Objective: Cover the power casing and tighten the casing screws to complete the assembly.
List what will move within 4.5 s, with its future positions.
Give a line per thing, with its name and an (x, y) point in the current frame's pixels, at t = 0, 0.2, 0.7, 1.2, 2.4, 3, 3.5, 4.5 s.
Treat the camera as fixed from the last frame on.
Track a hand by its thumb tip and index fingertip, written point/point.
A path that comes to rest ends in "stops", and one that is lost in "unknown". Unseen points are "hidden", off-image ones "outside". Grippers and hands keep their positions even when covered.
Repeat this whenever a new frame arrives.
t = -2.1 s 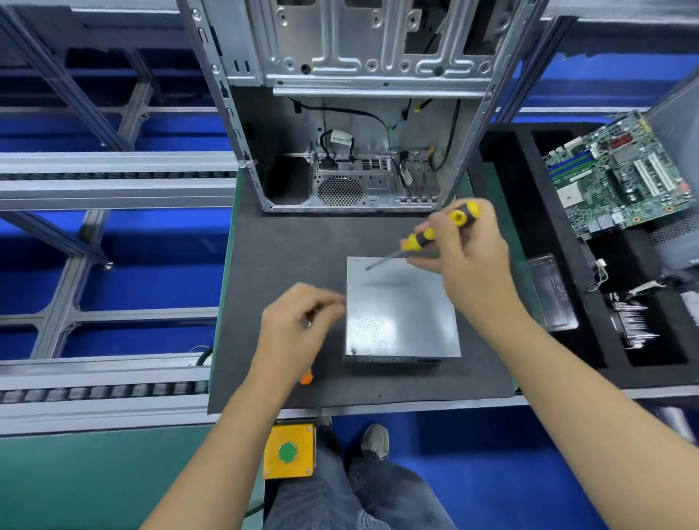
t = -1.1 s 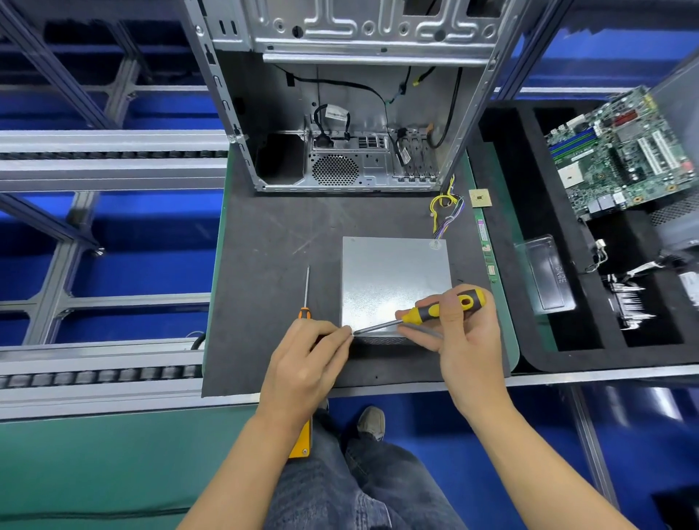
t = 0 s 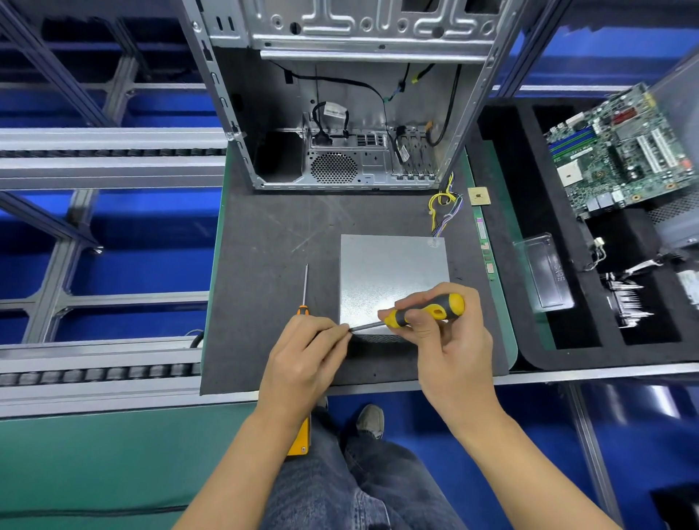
yellow and black screwdriver: (406, 316) (394, 308) (351, 291) (347, 302) (349, 305) (350, 308) (355, 307) (355, 304)
left hand: (340, 331)/(338, 326) (340, 331)/(338, 325) (339, 325)/(338, 324) (353, 304)/(346, 304) (384, 308)/(360, 294) (380, 308)/(358, 305) (342, 309)/(352, 297) (368, 327)/(340, 282)
right hand: (414, 305)/(418, 298) (382, 302)/(395, 287) (341, 297)/(324, 257) (331, 293)/(331, 270) (342, 255)/(361, 261) (349, 255)/(373, 269) (332, 275)/(372, 272) (357, 296)/(345, 275)

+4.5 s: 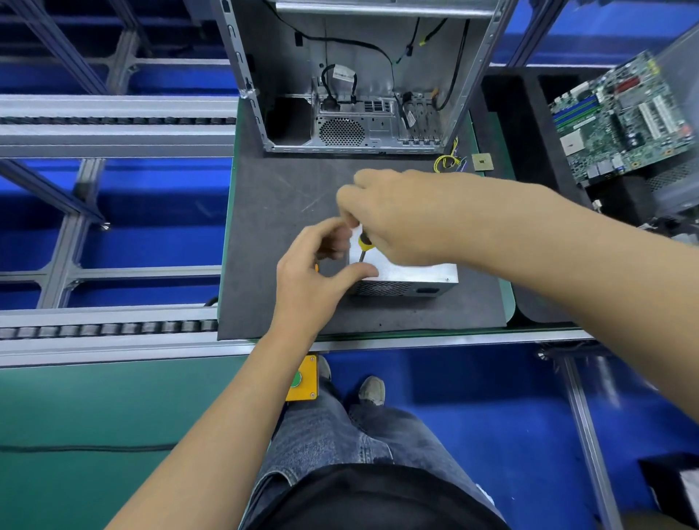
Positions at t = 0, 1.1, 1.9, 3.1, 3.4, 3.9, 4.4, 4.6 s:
yellow and black screwdriver: (366, 239) (379, 236) (359, 241) (436, 192) (466, 220) (452, 187) (429, 196) (413, 191)
silver power supply unit: (402, 260) (402, 260) (402, 260) (400, 240) (402, 239) (390, 196) (390, 193) (391, 189)
left hand: (377, 266)/(351, 223) (383, 248)/(377, 236) (342, 285)/(346, 268) (357, 269)/(358, 268) (355, 277)/(357, 290) (345, 233)/(344, 224) (342, 234)/(343, 221) (343, 234)/(340, 214)
right hand: (368, 231)/(357, 213) (347, 184)/(403, 201) (355, 248)/(355, 220) (429, 197)/(441, 214) (463, 223)/(450, 237) (453, 185)/(436, 192) (429, 202)/(420, 186) (413, 197)/(422, 186)

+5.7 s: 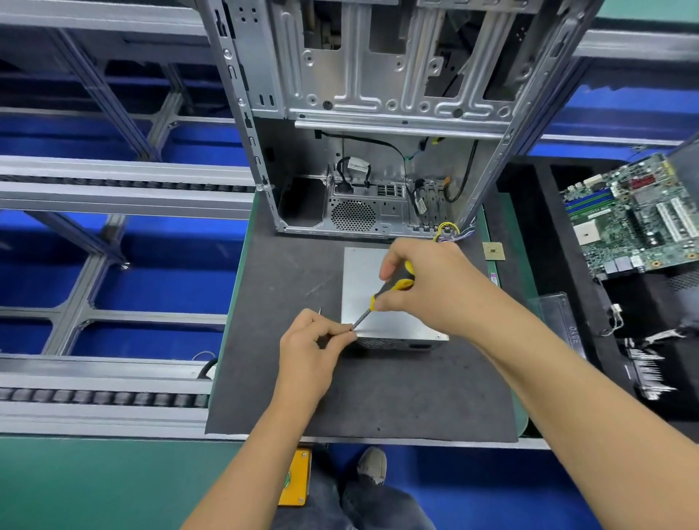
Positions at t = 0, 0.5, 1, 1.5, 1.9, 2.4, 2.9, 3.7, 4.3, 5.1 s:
yellow and black screwdriver: (384, 293) (368, 295) (362, 299) (365, 297) (359, 303) (367, 299) (369, 298) (347, 313) (363, 305) (356, 299)
right hand: (371, 304)/(385, 281) (349, 273)/(372, 277) (348, 285)/(360, 281) (347, 276)/(365, 277) (350, 285)/(359, 277) (364, 273)/(377, 276) (365, 275)/(375, 277) (345, 302)/(344, 293) (360, 284)/(342, 276) (337, 318)/(347, 292)

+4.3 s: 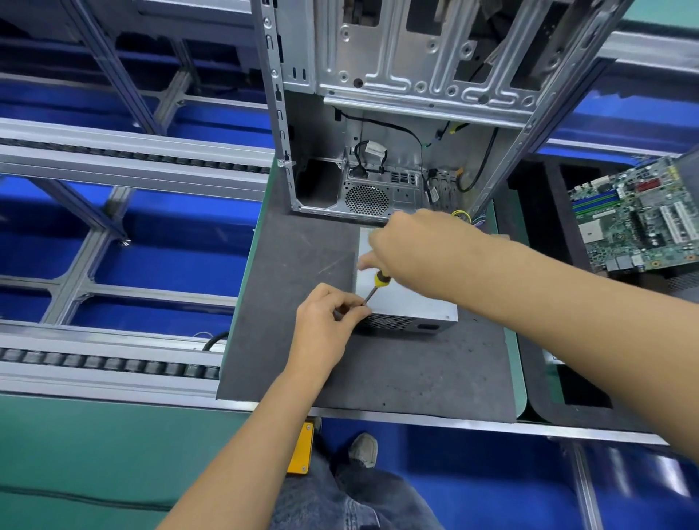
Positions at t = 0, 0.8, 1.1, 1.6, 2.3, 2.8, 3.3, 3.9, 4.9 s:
yellow and black screwdriver: (382, 278) (378, 271) (378, 278) (379, 287) (400, 273) (413, 279) (421, 287) (424, 294) (409, 281)
right hand: (381, 257)/(363, 250) (359, 287)/(368, 264) (373, 285)/(366, 272) (373, 277)/(379, 267) (402, 258)/(408, 259) (425, 264)/(427, 267) (436, 276)/(435, 281) (439, 276)/(440, 290) (413, 262)/(419, 275)

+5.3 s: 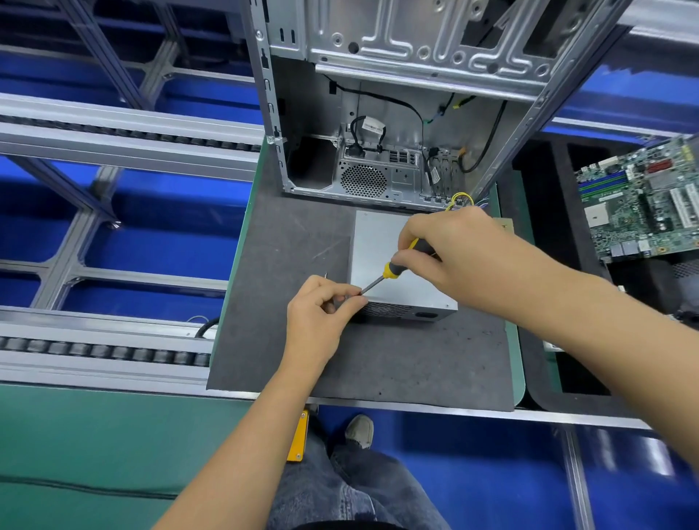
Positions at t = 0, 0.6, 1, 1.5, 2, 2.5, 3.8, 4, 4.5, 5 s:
yellow and black screwdriver: (394, 268) (372, 266) (366, 271) (367, 257) (363, 245) (374, 247) (381, 272) (382, 269) (385, 271) (389, 274)
left hand: (361, 297)/(359, 289) (360, 296)/(358, 288) (376, 288)/(364, 269) (386, 263)/(372, 256) (377, 266)/(368, 261) (374, 271)/(383, 270) (404, 282)/(379, 269) (373, 283)/(374, 270) (356, 282)/(337, 302) (349, 310)/(346, 286)
right hand: (395, 252)/(401, 260) (348, 236)/(390, 233) (354, 237)/(370, 237) (383, 224)/(378, 218) (359, 247)/(381, 231) (376, 248)/(406, 237) (392, 234)/(403, 243) (391, 260)/(388, 248) (364, 251)/(341, 239) (374, 253)/(424, 246)

